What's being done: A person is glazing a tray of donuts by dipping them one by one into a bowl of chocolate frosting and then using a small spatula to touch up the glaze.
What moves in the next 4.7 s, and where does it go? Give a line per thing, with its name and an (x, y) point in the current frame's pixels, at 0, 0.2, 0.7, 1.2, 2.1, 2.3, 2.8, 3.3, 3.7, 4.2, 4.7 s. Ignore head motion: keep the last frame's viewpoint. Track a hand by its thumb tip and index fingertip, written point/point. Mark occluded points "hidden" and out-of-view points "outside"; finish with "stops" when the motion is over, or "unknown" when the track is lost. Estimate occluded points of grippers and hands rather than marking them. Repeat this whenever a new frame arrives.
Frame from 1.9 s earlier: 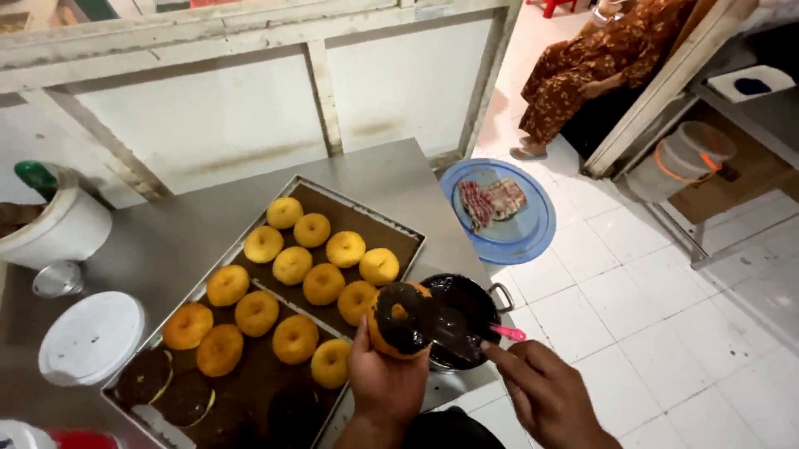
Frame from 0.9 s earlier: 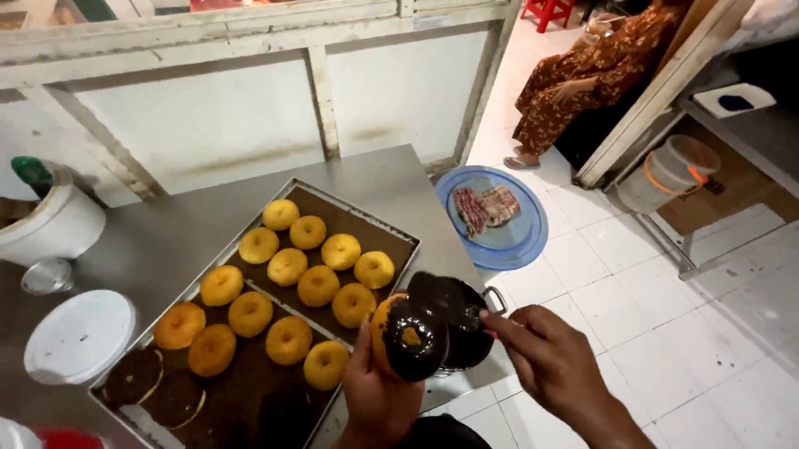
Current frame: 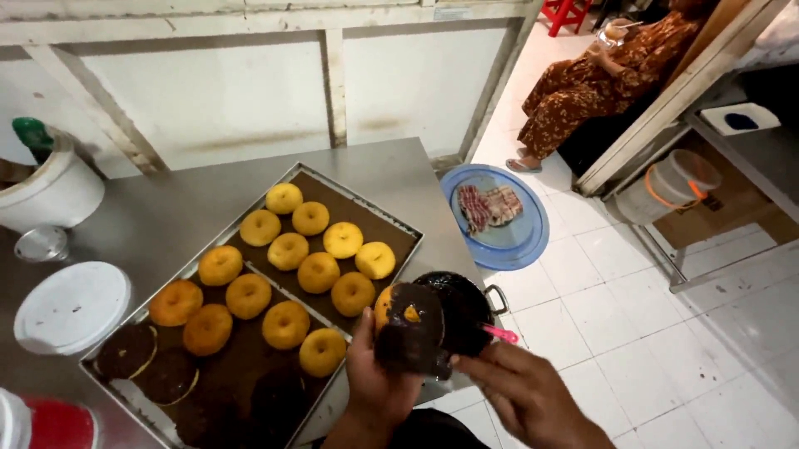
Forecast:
small pink-handled spatula: (436, 358) (459, 334) (448, 347) (445, 363) (494, 304) (484, 300) (453, 356) (478, 344) (457, 337) (465, 353) (489, 341)
left hand: (366, 306)/(411, 286) (359, 307)/(393, 284) (369, 305)/(418, 282) (387, 304)/(422, 286) (382, 314)/(411, 282) (381, 316)/(409, 283) (376, 307)/(408, 281) (381, 313)/(417, 292) (379, 311)/(412, 288) (361, 319)/(389, 291) (367, 316)/(391, 286)
right hand: (477, 376)/(456, 356) (493, 366)/(476, 343) (481, 376)/(465, 353) (483, 387)/(468, 365) (527, 340)/(511, 315) (521, 335)/(505, 312) (493, 369)/(472, 353) (520, 363)/(497, 344) (513, 352)/(477, 335) (514, 378)/(485, 355) (530, 375)/(511, 349)

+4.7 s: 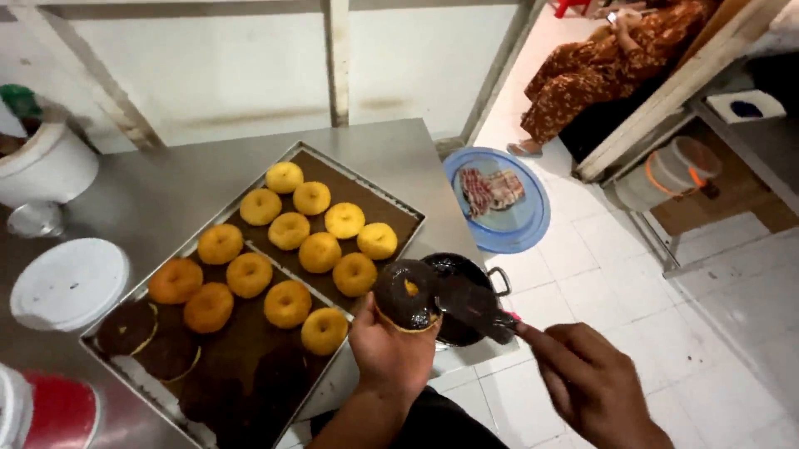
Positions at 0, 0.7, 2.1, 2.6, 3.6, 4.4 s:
chocolate-glazed donut: (408, 294) (409, 289) (418, 303) (423, 320) (406, 346) outside
small pink-handled spatula: (497, 319) (491, 331) (500, 292) (509, 335) (488, 304) hidden
left hand: (373, 293)/(397, 263) (375, 281)/(399, 253) (390, 285)/(421, 263) (405, 292)/(446, 288) (377, 324)/(402, 319) outside
right hand: (536, 353)/(519, 327) (536, 354)/(519, 334) (537, 319)/(531, 308) (553, 350)/(543, 342) (505, 337)/(488, 293) outside

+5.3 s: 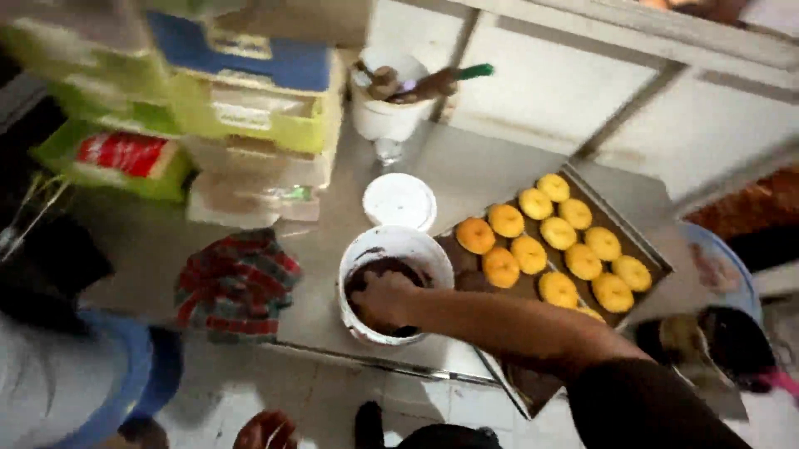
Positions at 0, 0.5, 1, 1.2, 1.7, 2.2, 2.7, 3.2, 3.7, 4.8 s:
chocolate-glazed donut: (456, 258) (441, 244) (541, 280) (535, 297) (524, 302) stops
red and green plaid cloth: (237, 286) (237, 286) (237, 286) (237, 286) (237, 286) (237, 286) (243, 286) (453, 428) outside outside
right hand: (377, 311)/(350, 296) (464, 261)/(431, 221) (567, 286)/(551, 278) (560, 301)/(547, 295) (544, 302)/(535, 299) (551, 307)/(538, 306) (583, 415)/(576, 403) outside outside outside

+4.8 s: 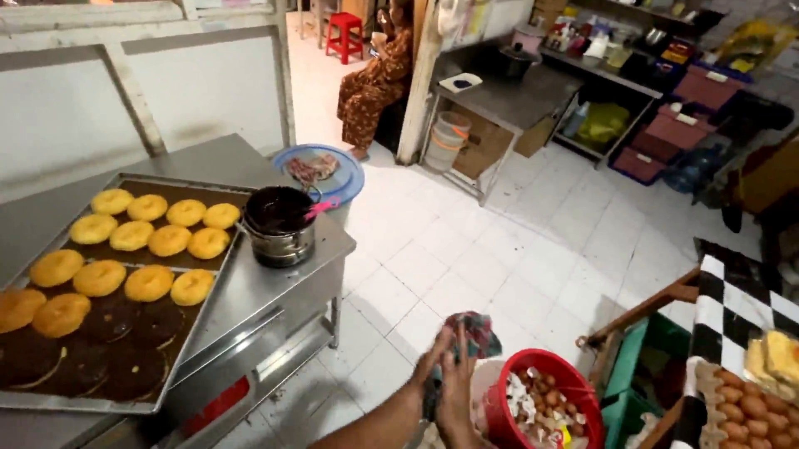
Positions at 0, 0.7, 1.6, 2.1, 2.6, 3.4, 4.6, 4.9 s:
golden-brown donut: (61, 313) (61, 313) (61, 313) (70, 313) (35, 312) (221, 298) (184, 272) (188, 258)
red and green plaid cloth: (462, 349) (308, 390) outside outside outside hidden hidden hidden
left hand: (451, 328)/(451, 309) (315, 415)/(270, 380) outside unknown
right hand: (451, 352)/(461, 324) (318, 364)/(310, 386) (65, 358)/(66, 339) (98, 335)/(54, 296) (70, 333)/(31, 299) (337, 200)/(315, 197) (309, 212)/(302, 207) (319, 212)/(305, 204)

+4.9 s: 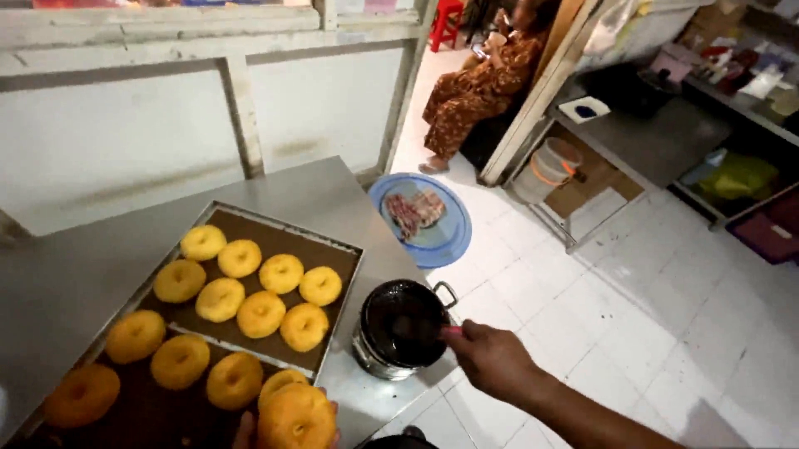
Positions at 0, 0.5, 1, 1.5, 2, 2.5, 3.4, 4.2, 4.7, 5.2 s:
golden-brown donut: (297, 418) (319, 446) (366, 382) (432, 316) (411, 334) (392, 344) (371, 351) (372, 354) (381, 362) (397, 389)
small pink-handled spatula: (438, 332) (462, 379) (496, 341) (459, 323) (443, 345) (444, 349) (447, 340) (441, 364) (446, 353) (449, 385)
left hand: (244, 417)/(306, 394) (268, 436)/(320, 411) (319, 367)/(361, 342) (384, 288)/(424, 271) (367, 305)/(411, 290) (350, 321)/(399, 306) (325, 342)/(359, 317) (328, 353)/(355, 323) (334, 355)/(362, 327) (358, 353)/(399, 344)
right hand: (462, 352)/(443, 333) (485, 393)/(483, 396) (530, 361)/(524, 364) (506, 348)/(490, 326) (488, 360)/(471, 343) (490, 360)/(469, 345) (490, 369)/(473, 349) (484, 382)/(470, 363) (486, 374)/(473, 355) (489, 390)/(475, 374)

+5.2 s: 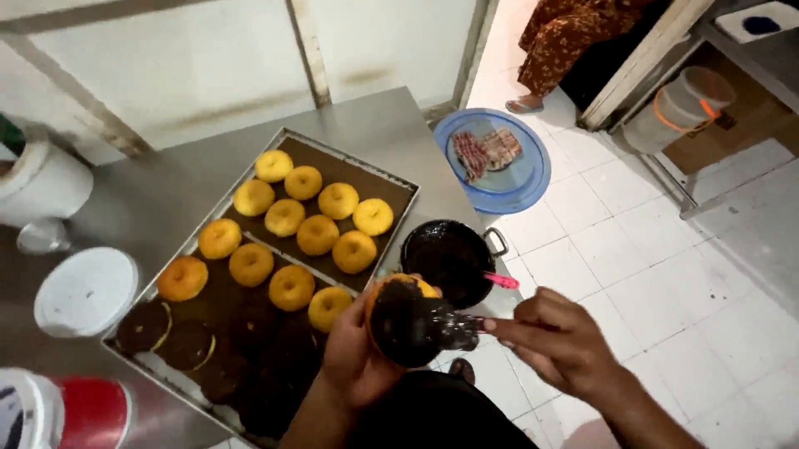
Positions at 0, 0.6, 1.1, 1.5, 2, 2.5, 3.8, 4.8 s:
golden-brown donut: (404, 319) (397, 331) (412, 339) (417, 342) (407, 334) (386, 311) (390, 287) (386, 294)
small pink-handled spatula: (466, 327) (480, 307) (459, 319) (454, 307) (470, 296) (464, 310) (418, 346) (478, 294)
left hand: (378, 280)/(419, 279) (367, 296)/(412, 297) (382, 294)/(427, 295) (382, 298)/(429, 298) (368, 296)/(418, 291) (354, 296)/(381, 275) (356, 282)/(382, 261) (322, 289)/(375, 258)
right hand: (501, 339)/(487, 320) (516, 324)/(504, 308) (500, 328)/(483, 312) (496, 323)/(484, 304) (509, 322)/(496, 302) (503, 334)/(490, 311) (461, 360)/(443, 341) (506, 327)/(495, 302)

